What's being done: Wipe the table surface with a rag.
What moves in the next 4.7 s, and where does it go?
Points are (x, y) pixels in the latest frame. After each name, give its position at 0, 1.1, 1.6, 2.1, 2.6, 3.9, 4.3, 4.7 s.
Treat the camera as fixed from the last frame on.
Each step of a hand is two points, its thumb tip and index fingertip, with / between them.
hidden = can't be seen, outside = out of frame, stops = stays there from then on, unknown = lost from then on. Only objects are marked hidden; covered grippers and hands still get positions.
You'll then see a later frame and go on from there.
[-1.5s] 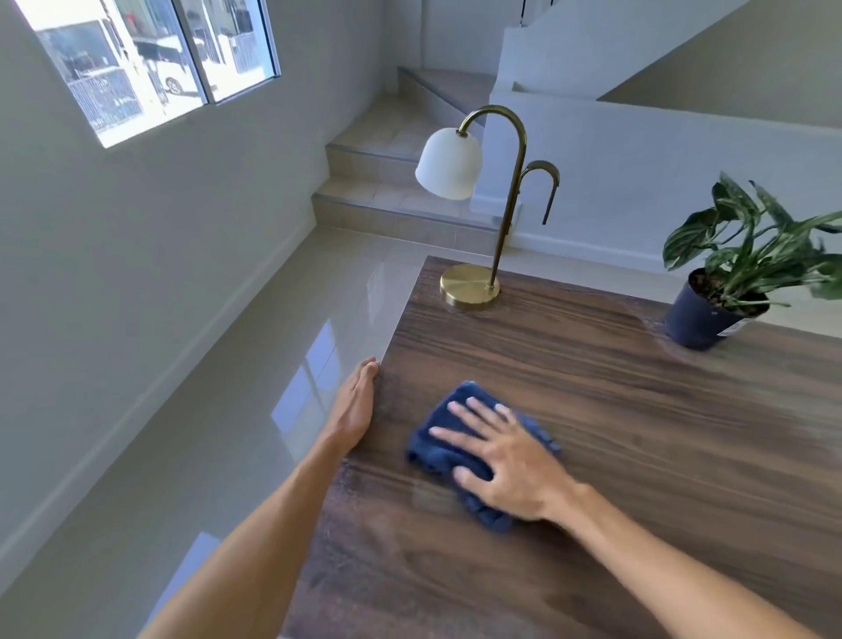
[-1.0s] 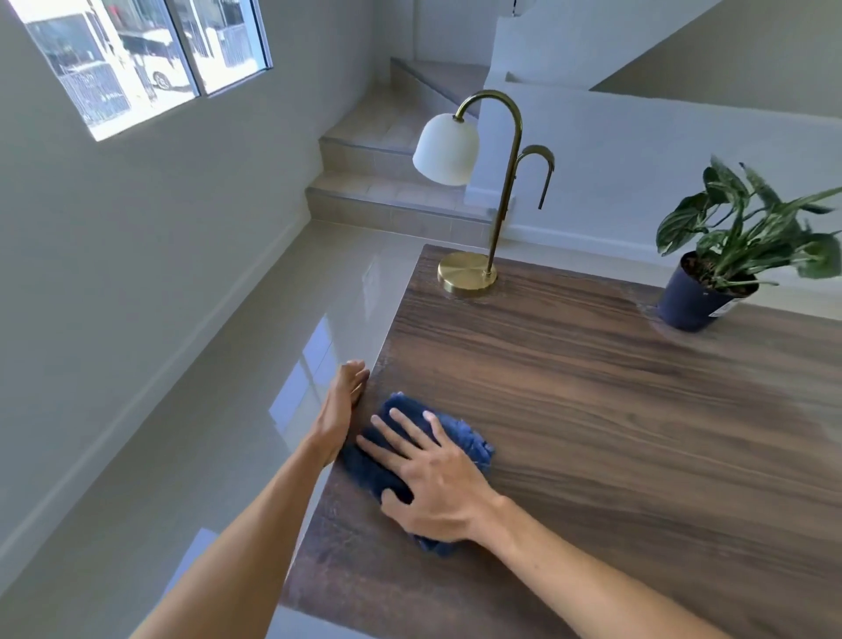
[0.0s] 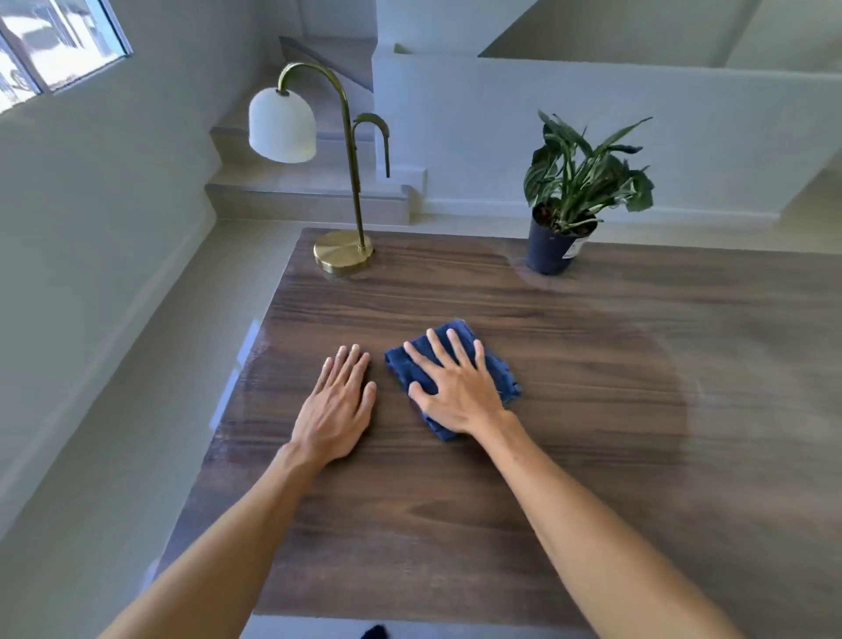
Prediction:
blue rag: (450, 375) (615, 376) (732, 446) (722, 498) (780, 521) outside (740, 514) outside
left hand: (367, 383)/(360, 351) (428, 377)/(420, 357) (529, 385)/(512, 356) (525, 376)/(513, 354) (601, 388)/(579, 356) (601, 394)/(583, 360) (603, 398)/(584, 364) (606, 377)/(586, 357)
right hand: (413, 386)/(409, 345) (570, 366)/(574, 336) (685, 426)/(682, 392) (682, 486)/(665, 444) (731, 505)/(717, 460) (806, 505)/(790, 460) (700, 515)/(682, 465) (825, 407)/outside

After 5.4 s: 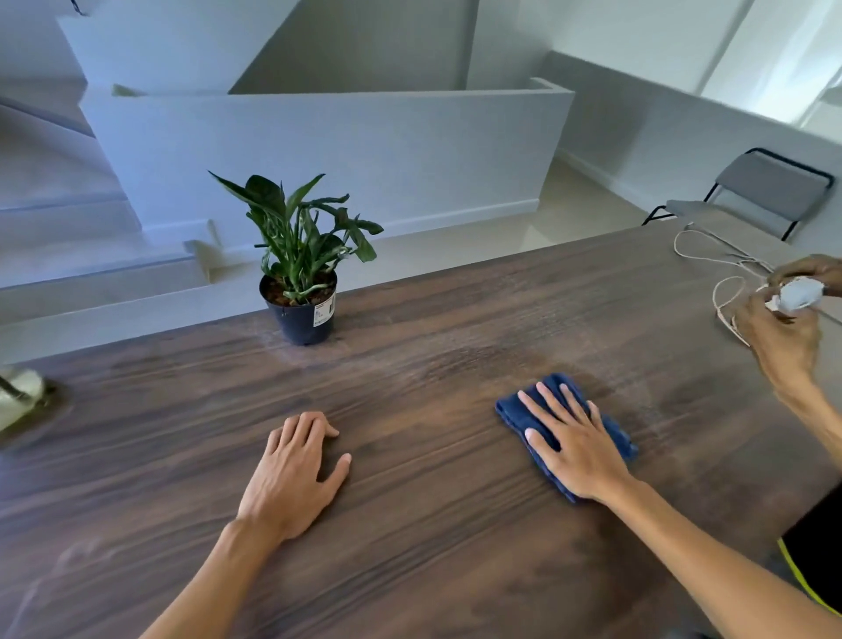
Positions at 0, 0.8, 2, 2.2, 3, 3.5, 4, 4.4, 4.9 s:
blue rag: (563, 432) (474, 436) (238, 414) (160, 541) outside (224, 559) (456, 571) outside (407, 513)
left hand: (349, 457)/(335, 440) (290, 454)/(295, 441) (93, 512)/(112, 500) outside outside outside outside outside outside
right hand: (529, 429)/(522, 394) (441, 452)/(429, 411) (185, 429)/(193, 386) (104, 615)/(81, 550) outside (146, 595)/(166, 530) (401, 575)/(396, 515) outside (357, 511)/(370, 462)

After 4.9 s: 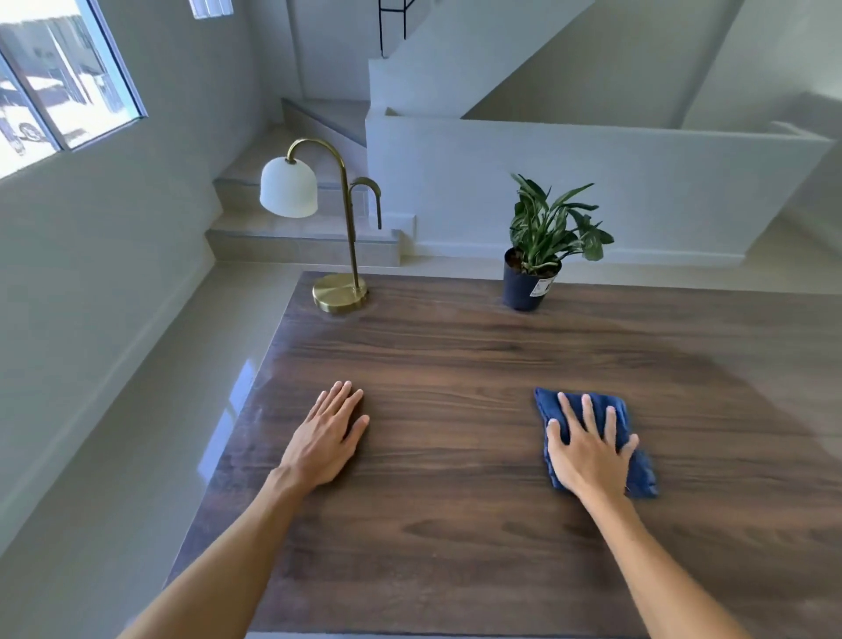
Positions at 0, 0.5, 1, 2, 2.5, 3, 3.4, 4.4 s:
blue rag: (593, 441) (407, 414) (446, 356) (467, 320) (480, 316) (622, 342) (515, 350) (520, 501)
left hand: (363, 415)/(357, 385) (368, 355)/(364, 338) (389, 332)/(381, 316) (384, 331)/(381, 320) (384, 334)/(381, 323) (386, 331)/(383, 322) (384, 336)/(381, 325) (386, 386)/(391, 378)
right hand: (556, 423)/(567, 398) (387, 421)/(374, 392) (418, 347)/(424, 329) (443, 314)/(445, 295) (461, 307)/(461, 291) (594, 330)/(605, 315) (486, 339)/(501, 324) (500, 522)/(485, 475)

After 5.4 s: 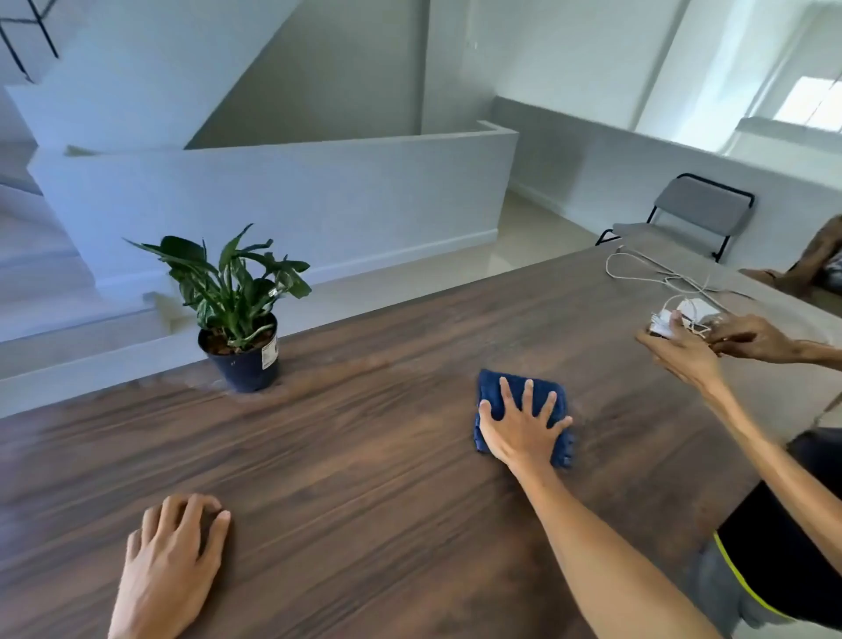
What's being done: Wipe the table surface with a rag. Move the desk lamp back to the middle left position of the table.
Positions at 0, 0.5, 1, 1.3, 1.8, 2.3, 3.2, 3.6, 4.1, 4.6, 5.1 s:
blue rag: (522, 418) (539, 420) (439, 478) (415, 364) (393, 381) (342, 499) (153, 541) outside outside outside outside
left hand: (220, 532)/(214, 520) (286, 469)/(279, 456) (289, 463)/(279, 433) (290, 462)/(281, 431) (218, 483)/(231, 462) (119, 564)/(135, 536) outside outside outside outside outside
right hand: (484, 404)/(505, 383) (501, 409)/(512, 380) (409, 490)/(398, 448) (380, 363)/(388, 340) (359, 381)/(365, 354) (299, 516)/(299, 468) (67, 582)/(96, 515) outside outside outside outside

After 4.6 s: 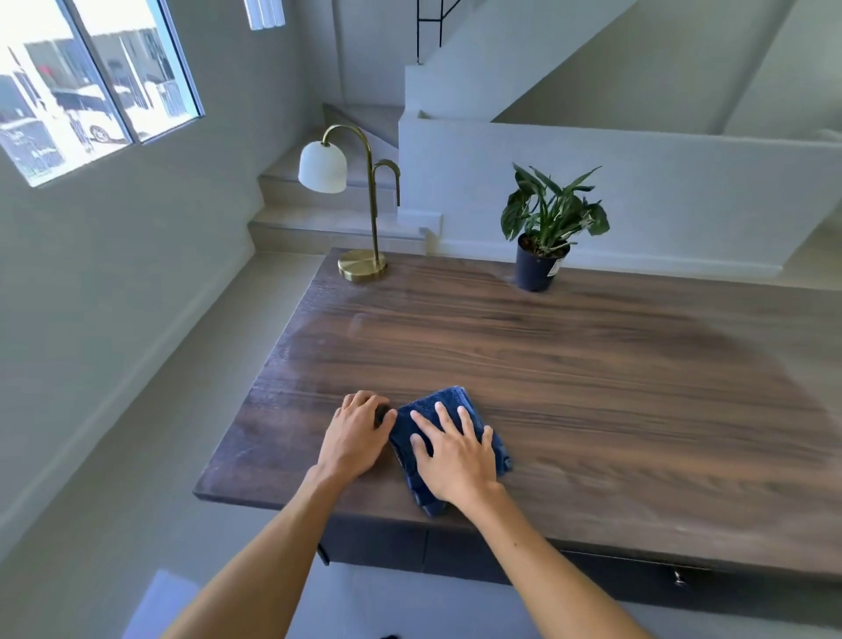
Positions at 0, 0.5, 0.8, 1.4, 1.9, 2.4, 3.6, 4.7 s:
blue rag: (445, 444) (431, 455) (449, 449) (551, 471) (548, 438) stops
left hand: (391, 406)/(389, 401) (397, 408)/(393, 414) (415, 397)/(413, 399) (507, 415)/(510, 426) (491, 353)/(494, 358) (403, 301)/(405, 305) (375, 228)/(376, 225) (375, 197)/(378, 201)
right hand: (416, 433)/(417, 407) (444, 402)/(437, 386) (466, 400)/(472, 400) (586, 425)/(582, 423) (565, 358)/(565, 359) (475, 320)/(474, 317) (358, 269)/(377, 252) (362, 265)/(385, 263)

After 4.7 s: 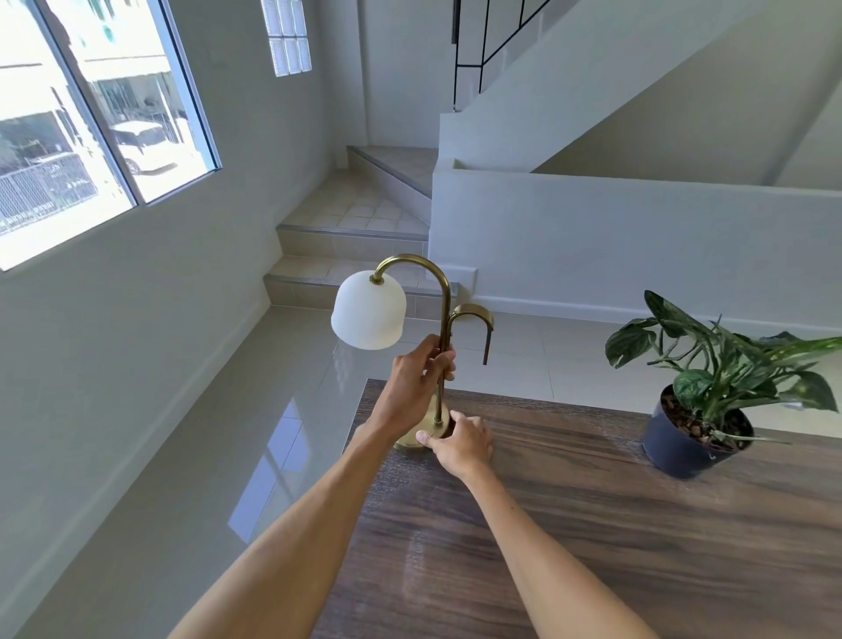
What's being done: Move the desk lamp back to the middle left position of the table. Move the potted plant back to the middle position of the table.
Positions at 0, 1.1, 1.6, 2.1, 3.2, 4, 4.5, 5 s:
brass desk lamp with white shade: (443, 348) (538, 397) (655, 502) (709, 548) (684, 520) stops
left hand: (448, 353)/(452, 357) (547, 398)/(548, 409) (674, 505)/(679, 516) (739, 555)/(759, 576) outside (794, 555)/(745, 506) (710, 476)/(680, 445) (706, 465)/(665, 425)
right hand: (417, 431)/(447, 417) (510, 501)/(515, 480) (603, 601)/(599, 572) outside/(642, 608) (790, 633)/(767, 603) (817, 556)/(797, 531) (740, 475)/(731, 444) (725, 466)/(724, 424)

